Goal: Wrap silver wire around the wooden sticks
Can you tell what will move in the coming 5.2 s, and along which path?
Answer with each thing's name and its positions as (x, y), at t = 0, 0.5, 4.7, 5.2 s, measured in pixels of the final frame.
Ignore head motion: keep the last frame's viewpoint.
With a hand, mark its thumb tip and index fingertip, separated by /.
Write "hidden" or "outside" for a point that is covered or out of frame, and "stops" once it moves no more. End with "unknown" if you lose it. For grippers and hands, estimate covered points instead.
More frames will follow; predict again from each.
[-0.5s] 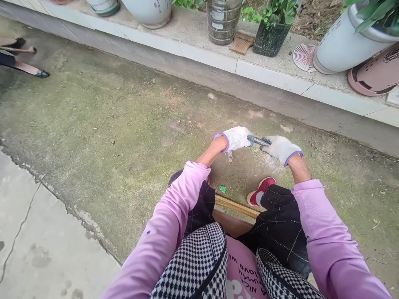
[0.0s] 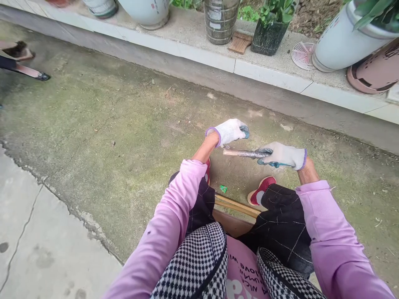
thick wooden stick wrapped with silver wire: (249, 154) (265, 118) hidden (267, 120)
left hand: (244, 137)/(243, 139) (249, 142)/(247, 142) (242, 134)/(243, 138) (254, 143)/(250, 141)
right hand: (257, 164)/(258, 161) (260, 135)/(264, 132) unknown

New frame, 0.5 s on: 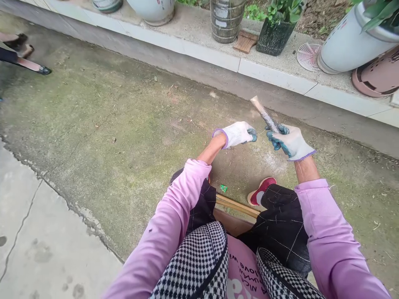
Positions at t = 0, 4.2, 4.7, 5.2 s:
thick wooden stick wrapped with silver wire: (268, 119) hidden (271, 121) (262, 137)
thin stick spool of silver wire: hidden (227, 151) (233, 151) (239, 149)
left hand: (251, 142)/(250, 142) (244, 134)/(245, 138) (257, 143)/(252, 141) (249, 136)/(247, 141)

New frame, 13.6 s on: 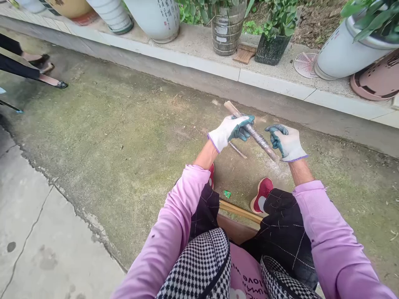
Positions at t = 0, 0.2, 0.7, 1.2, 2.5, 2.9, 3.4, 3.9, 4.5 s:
thick wooden stick wrapped with silver wire: (251, 130) (255, 122) (245, 128) (252, 120) (239, 116) (246, 125) (236, 124) (244, 123) (254, 122)
thin stick spool of silver wire: (237, 149) (238, 150) (233, 152) (239, 145) (230, 150) (240, 151) (230, 158) hidden hidden
left hand: (257, 116)/(251, 121) (252, 106)/(250, 112) (253, 126)/(245, 123) (249, 106)/(246, 110) (247, 117)/(244, 115) (246, 103)/(245, 109) (236, 100)/(240, 108) unknown
right hand: (267, 129)/(267, 131) (249, 138)/(250, 141) (259, 135)/(260, 138) (240, 142)/(241, 144) (244, 139)/(243, 143) (250, 134)/(252, 138) (233, 141)/(237, 147) (246, 133)/(248, 138) (267, 133)/(269, 128)

